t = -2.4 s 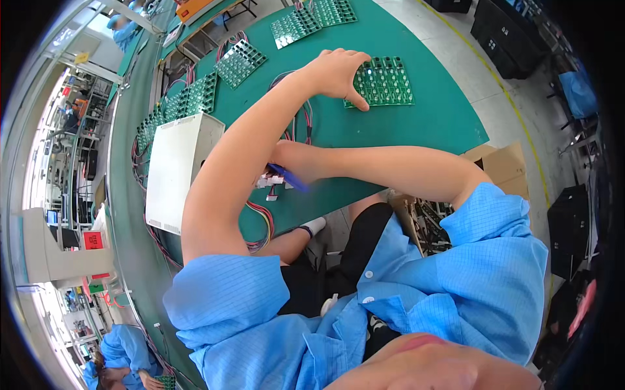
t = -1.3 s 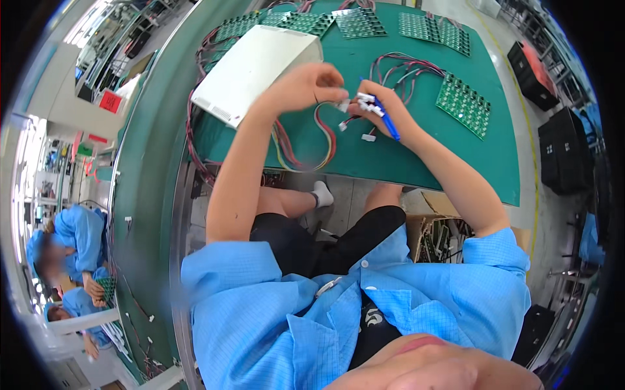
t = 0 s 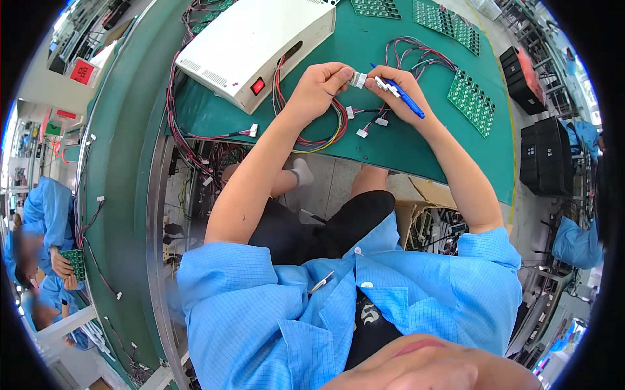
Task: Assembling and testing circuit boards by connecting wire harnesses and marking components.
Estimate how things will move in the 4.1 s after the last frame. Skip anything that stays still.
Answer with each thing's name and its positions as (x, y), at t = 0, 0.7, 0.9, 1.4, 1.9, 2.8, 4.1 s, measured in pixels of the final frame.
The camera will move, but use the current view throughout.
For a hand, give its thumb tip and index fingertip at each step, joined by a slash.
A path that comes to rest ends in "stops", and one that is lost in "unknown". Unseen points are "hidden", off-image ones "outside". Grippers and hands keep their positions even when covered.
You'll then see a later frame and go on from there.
blue pen: (402, 96) (399, 97) (385, 104) (371, 127) (368, 135) (404, 114) (408, 99)
multicolored test cable with white connector: (320, 144) (319, 144) (318, 145) (315, 143) (313, 143) (337, 139) (344, 129)
left hand: (351, 68)/(357, 79) (352, 73)/(356, 82) (350, 77)/(350, 87) (443, 90)/(454, 66) (439, 110)/(456, 73) (449, 88)/(446, 61) (376, 77)/(374, 84)
right hand: (366, 83)/(369, 84) (364, 84)/(368, 85) (362, 91)/(362, 86) (359, 118)/(346, 101) (353, 118)/(337, 105) (374, 100)/(369, 90) (389, 78)/(381, 69)

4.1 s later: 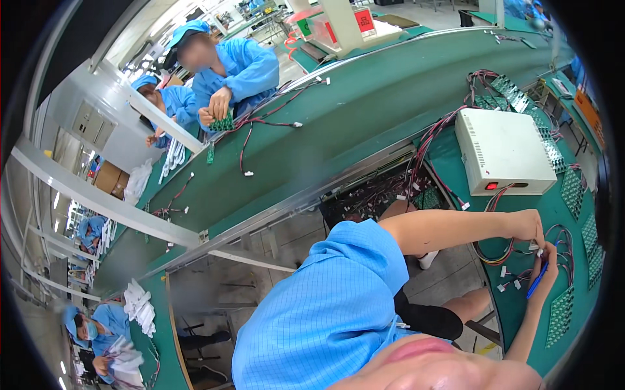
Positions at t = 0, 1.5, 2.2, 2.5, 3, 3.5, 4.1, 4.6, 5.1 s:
blue pen: (538, 279) (543, 273) (543, 273) (541, 272) (528, 267) (523, 272) (521, 269) (520, 270) (532, 271)
multicolored test cable with white connector: (496, 259) (480, 253) (482, 252) (481, 252) (476, 250) (488, 253) (487, 252) (482, 253) (481, 248)
left hand: (539, 247)/(534, 249) (533, 232)/(538, 233) (534, 231)/(538, 233) (534, 231)/(538, 234) (528, 233)/(531, 234) (556, 290)/(573, 280) (544, 300)/(568, 294) (543, 301)/(567, 294) (565, 262)/(576, 249)
right hand: (541, 254)/(544, 244) (538, 244)/(536, 250) (538, 244)/(535, 250) (537, 244)/(535, 250) (527, 246)/(528, 246) (529, 250)/(533, 243) (521, 252)/(523, 242) (520, 260)/(526, 248) (528, 251)/(530, 245)

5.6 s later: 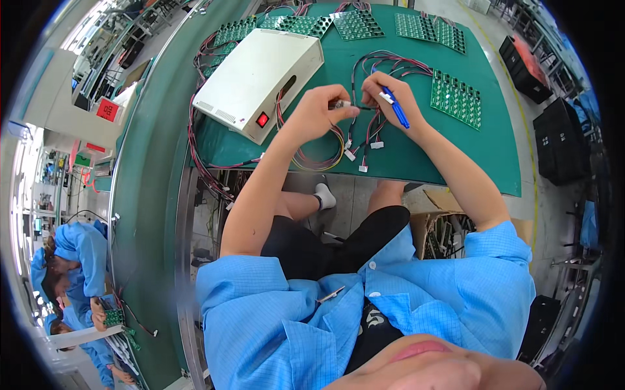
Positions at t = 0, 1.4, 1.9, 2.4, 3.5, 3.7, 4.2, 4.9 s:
blue pen: (394, 105) (389, 106) (380, 109) (492, 110) (475, 94) (488, 96) (467, 107) (481, 112)
multicolored test cable with white connector: (320, 166) (322, 164) (318, 164) (317, 165) (316, 163) (315, 164) (288, 139) (288, 139)
left hand: (357, 111)/(345, 107) (343, 98)/(350, 92) (344, 101)/(348, 95) (354, 104)/(348, 105) (356, 107)/(350, 108) (358, 111)/(352, 110) (424, 115)/(426, 101) (424, 114)/(430, 101)
right hand: (364, 88)/(365, 92) (357, 98)/(360, 101) (357, 98)/(363, 95) (486, 90)/(482, 83) (473, 88)/(473, 76) (470, 84)/(465, 81) (444, 101)/(447, 105) (460, 104)/(459, 113)

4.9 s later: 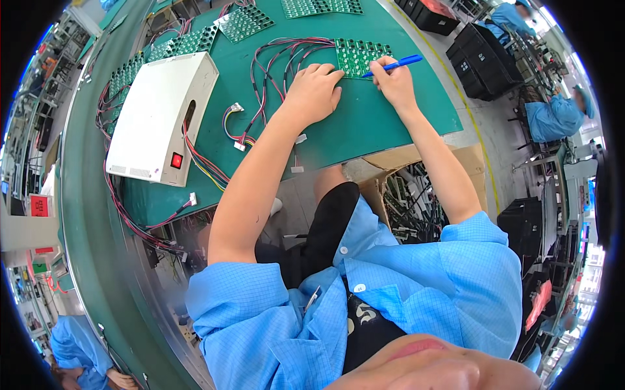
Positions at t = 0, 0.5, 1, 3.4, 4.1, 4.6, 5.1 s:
blue pen: (395, 64) (410, 68) (419, 72) (431, 72) (441, 97) (443, 98) outside
green circuit board with wire harness: (363, 58) hidden hidden (99, 273) (107, 294) stops
green circuit board with wire harness: hidden hidden hidden (106, 96) (123, 74) (113, 67) hidden
right hand: (372, 64)/(373, 73) (387, 65)/(389, 75) (399, 66)/(398, 76) (414, 64)/(407, 61) (423, 82)/(418, 81) (425, 82)/(421, 79) outside

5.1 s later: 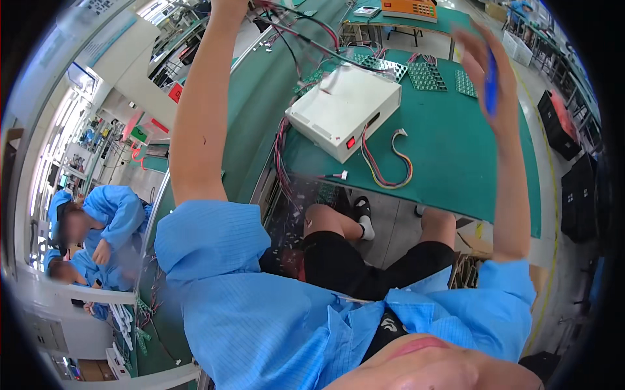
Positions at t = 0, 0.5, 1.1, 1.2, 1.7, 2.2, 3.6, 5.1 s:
blue pen: (491, 80) (526, 58) hidden hidden (514, 137) (460, 162) (438, 143) (460, 133)
green circuit board with wire harness: (288, 19) (423, 13) (518, 37) (512, 51) (497, 145) (500, 144) stops
left hand: outside (388, 26)/(383, 5) (304, 59)/(299, 73) (317, 72)/(311, 85) (436, 137)/(435, 145) (457, 143)/(471, 144) (428, 150)/(417, 127) (420, 127)/(413, 120)

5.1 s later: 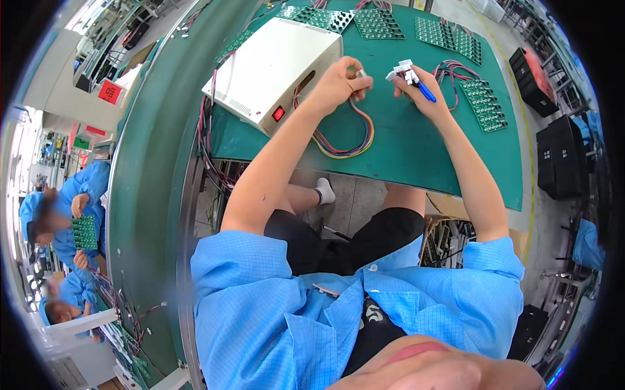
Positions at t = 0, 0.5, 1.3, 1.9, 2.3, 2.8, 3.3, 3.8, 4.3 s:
blue pen: (423, 89) (411, 101) (408, 104) (388, 119) (375, 139) (373, 136) (380, 138) (401, 121) (428, 101)
multicolored test cable with white connector: (350, 152) (350, 146) (347, 143) (350, 163) (330, 188) (335, 180) (344, 156) (345, 176) (328, 177)
left hand: (370, 83)/(362, 75) (370, 77)/(377, 76) (374, 84)/(379, 84) (361, 56)/(359, 59) (447, 96)/(466, 71) (451, 108)/(462, 76) (448, 104)/(468, 75) (370, 78)/(356, 78) (376, 108)/(368, 113)
right hand: (397, 77)/(394, 79) (400, 95)/(392, 87) (398, 101)/(390, 90) (375, 118)/(375, 108) (364, 135)/(363, 131) (364, 137)/(362, 132) (368, 137)/(366, 130) (390, 100)/(385, 110) (417, 81)/(404, 80)

